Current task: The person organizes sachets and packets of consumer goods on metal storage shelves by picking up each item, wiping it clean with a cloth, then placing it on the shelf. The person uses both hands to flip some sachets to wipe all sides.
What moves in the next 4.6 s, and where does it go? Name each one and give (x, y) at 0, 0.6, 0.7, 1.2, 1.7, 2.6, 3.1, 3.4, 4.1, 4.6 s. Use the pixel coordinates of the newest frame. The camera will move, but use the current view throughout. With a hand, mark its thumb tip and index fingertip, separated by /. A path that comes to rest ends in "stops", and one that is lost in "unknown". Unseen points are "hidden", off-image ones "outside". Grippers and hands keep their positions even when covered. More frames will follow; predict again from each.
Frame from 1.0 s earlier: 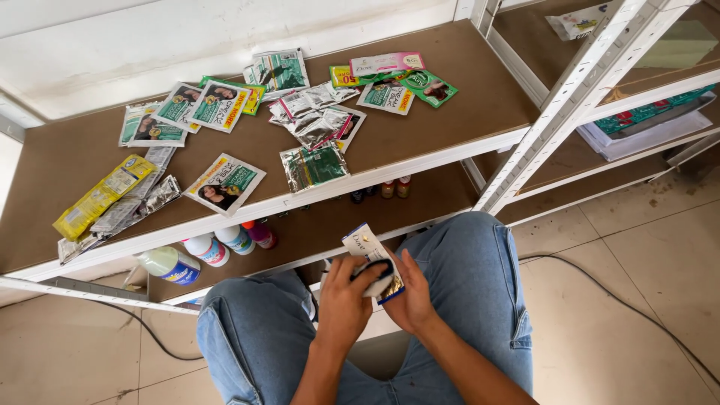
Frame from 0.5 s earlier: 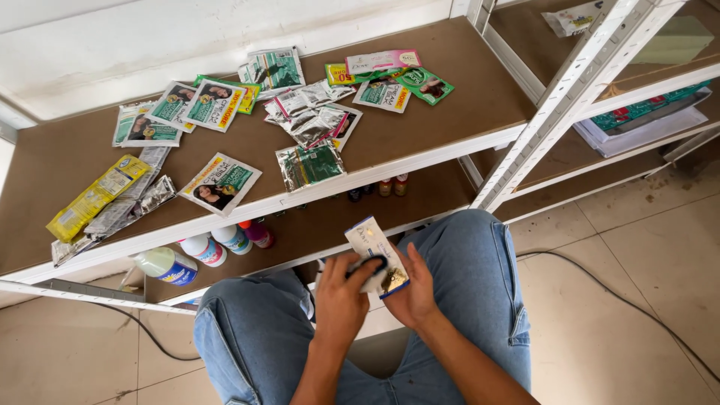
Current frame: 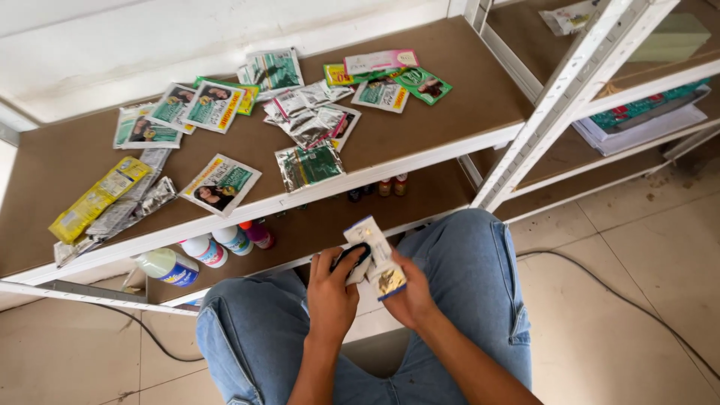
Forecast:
white and blue Dove sachet strip: (377, 258) (371, 282) (374, 288) (375, 272) (377, 280) (372, 282) (369, 278) (368, 282) (366, 280) (368, 275)
white and dark wiping cloth: (354, 262) (357, 269) (361, 273) (354, 272) (363, 275) (361, 272) (349, 269) stops
left hand: (344, 283)/(360, 250) (345, 286)/(363, 255) (350, 288)/(370, 260) (345, 289)/(365, 261) (356, 289)/(373, 264) (352, 287)/(370, 259) (342, 288)/(360, 258) (346, 288)/(363, 257) (343, 284)/(358, 253) (344, 288)/(355, 250)
right hand: (396, 253)/(375, 243) (366, 281)/(360, 257) (369, 279)/(362, 259) (371, 277)/(367, 247) (369, 282)/(364, 253) (365, 283)/(362, 255) (369, 272)/(363, 256) (367, 276)/(360, 257) (363, 276)/(356, 260) (368, 273)/(360, 253)

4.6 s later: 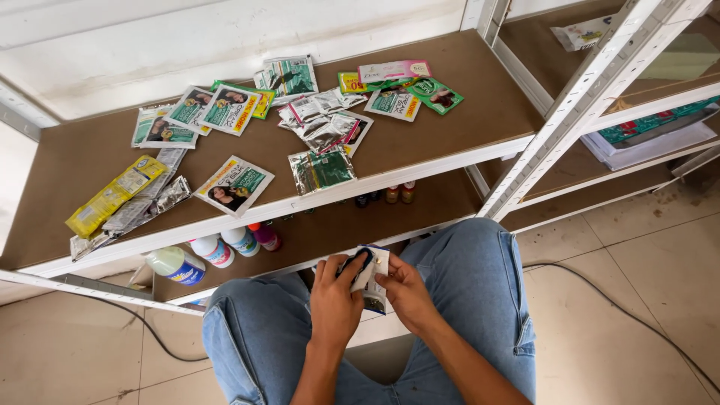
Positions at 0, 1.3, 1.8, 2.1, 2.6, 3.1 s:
right hand: (375, 275)/(367, 255) (395, 257)/(372, 254) stops

